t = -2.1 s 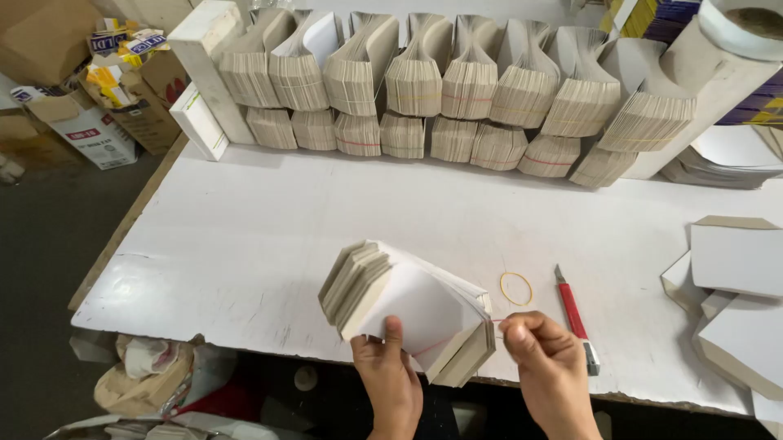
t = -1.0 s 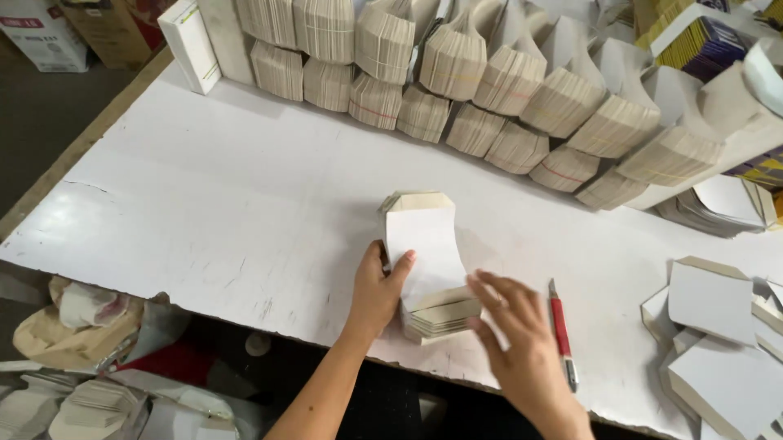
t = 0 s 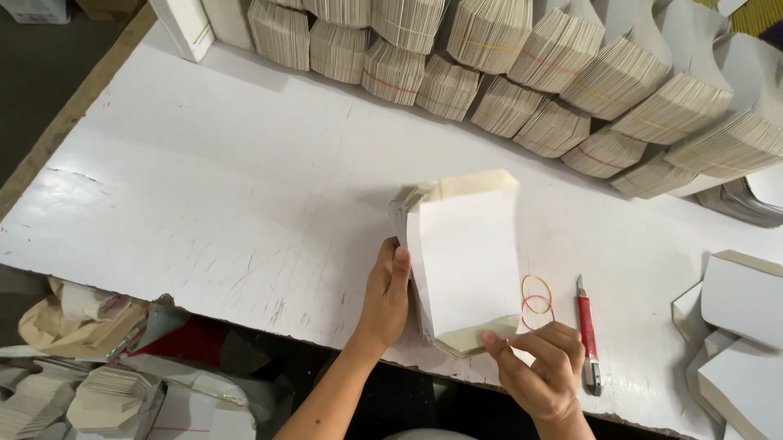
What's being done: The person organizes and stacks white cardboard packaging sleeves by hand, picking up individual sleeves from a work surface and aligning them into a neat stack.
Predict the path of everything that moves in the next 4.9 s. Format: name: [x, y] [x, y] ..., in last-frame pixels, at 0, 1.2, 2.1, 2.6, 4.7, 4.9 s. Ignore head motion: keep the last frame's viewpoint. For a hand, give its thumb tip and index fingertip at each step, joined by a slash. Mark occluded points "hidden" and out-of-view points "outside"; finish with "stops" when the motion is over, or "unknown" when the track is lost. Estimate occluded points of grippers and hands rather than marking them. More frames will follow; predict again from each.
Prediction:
large bundle of white cardboard sleeves: [418, 271] [470, 287] stops
single white sleeve with beige back: [470, 263] [475, 309] [447, 413] hidden hidden hidden
left hand: [405, 254]/[418, 248] [430, 297]/[397, 224] [387, 420]/[369, 338] [348, 428]/[340, 353] unknown
right hand: [482, 332]/[489, 343] [570, 342]/[572, 341] [605, 404]/[560, 410] outside [360, 380]/[367, 368] [439, 346]/[444, 316]

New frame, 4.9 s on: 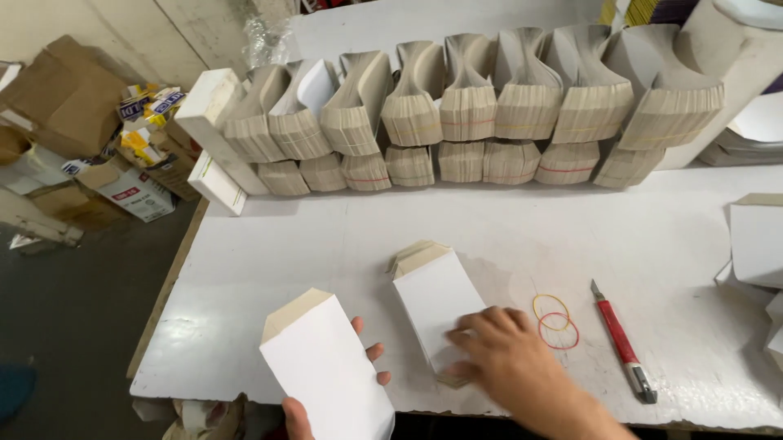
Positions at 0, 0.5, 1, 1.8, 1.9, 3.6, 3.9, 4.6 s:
small stack of white cardboard sleeves: [327, 370] [362, 381] [369, 392] [380, 413] [387, 405] hidden [377, 390] hidden
left hand: [283, 395]/[324, 323] [325, 386]/[352, 337] unknown
right hand: [450, 376]/[448, 348] [455, 397]/[467, 388] [454, 367]/[467, 295] outside outside [475, 387]/[464, 355] outside/[445, 429] [475, 397]/[470, 363]

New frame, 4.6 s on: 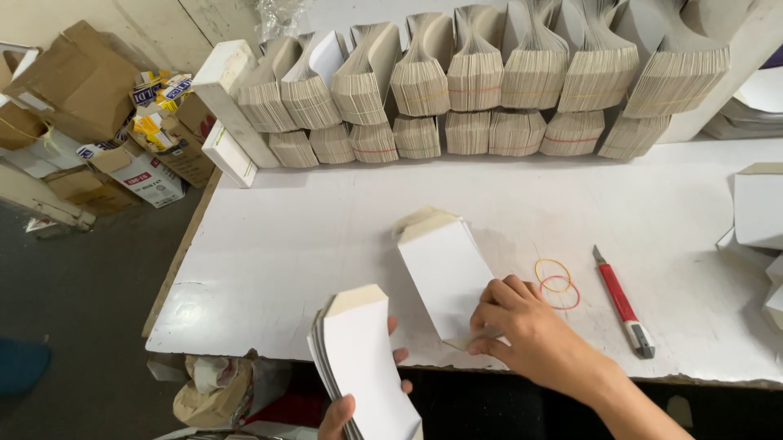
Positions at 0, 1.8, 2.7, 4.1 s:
small stack of white cardboard sleeves: hidden [365, 369] [390, 375] [411, 391]
right hand: [472, 357]/[468, 327] [478, 365]/[482, 344] [493, 360]/[490, 342] [484, 344]/[477, 312]

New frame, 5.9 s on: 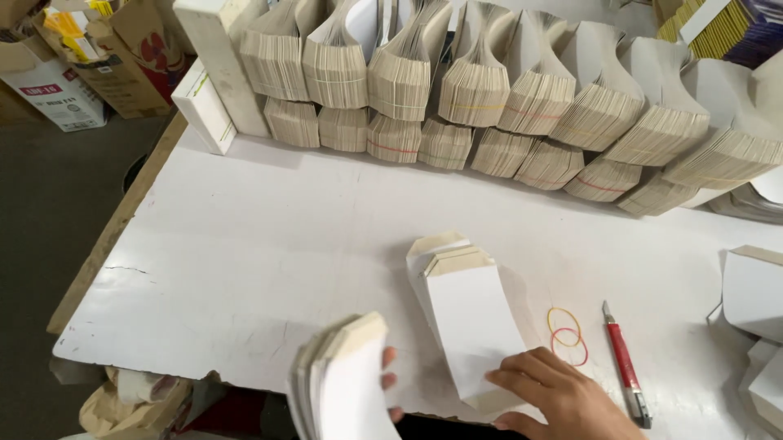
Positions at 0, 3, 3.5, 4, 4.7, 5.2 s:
small stack of white cardboard sleeves: hidden [375, 409] [447, 421] [413, 388] [405, 386] [466, 412]
right hand: [497, 421]/[491, 376] [491, 439]/[508, 426] [453, 384]/[456, 342] [476, 417]/[469, 404] [478, 439]/[454, 418] [484, 350]/[474, 317]

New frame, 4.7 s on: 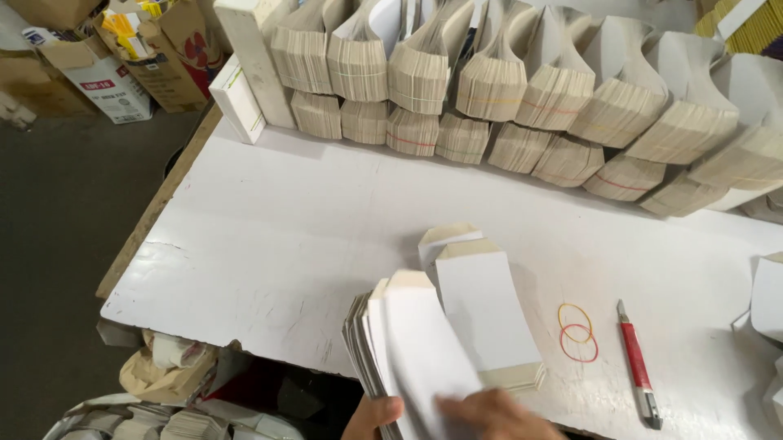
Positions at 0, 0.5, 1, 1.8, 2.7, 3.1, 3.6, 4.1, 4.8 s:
small stack of white cardboard sleeves: [410, 363] [463, 382] [353, 365] [329, 323] [324, 322] [290, 284] stops
small stack of white cardboard sleeves: hidden hidden hidden hidden hidden hidden [445, 368] [466, 387] [386, 366]
right hand: [480, 424]/[458, 403] [485, 332]/[477, 300] [388, 301]/[402, 288] [372, 325]/[394, 285] [419, 378]/[434, 321] [487, 403]/[485, 363] outside/[476, 435] outside/[469, 423] [497, 408]/[502, 397]

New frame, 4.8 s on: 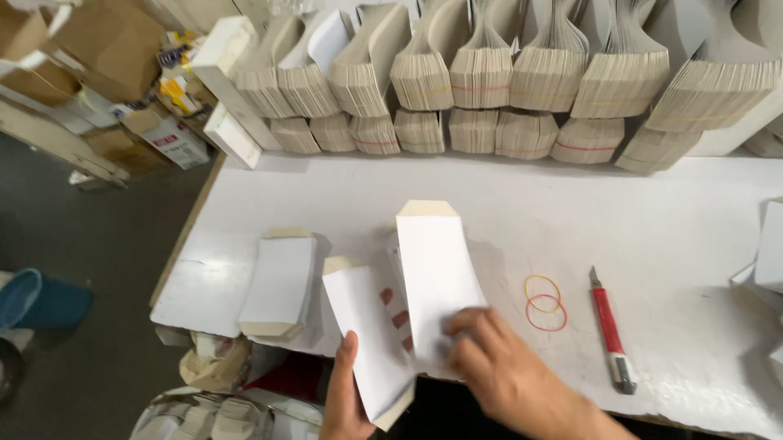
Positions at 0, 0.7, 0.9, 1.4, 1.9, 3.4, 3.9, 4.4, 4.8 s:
small stack of white cardboard sleeves: [368, 342] [404, 365] [363, 345] [389, 339] [395, 364] hidden [380, 337] [412, 354] [362, 343]
left hand: [346, 341]/[369, 308] [390, 406]/[411, 321] [325, 361]/[367, 304] [359, 342]/[402, 303] [371, 364]/[402, 304] unknown
right hand: [456, 370]/[459, 359] [459, 333]/[453, 284] [469, 345]/[462, 312] [425, 411]/[446, 414] [460, 349]/[461, 297] [478, 331]/[491, 284] [438, 395]/[453, 393] [470, 342]/[476, 303] [435, 388]/[456, 386]

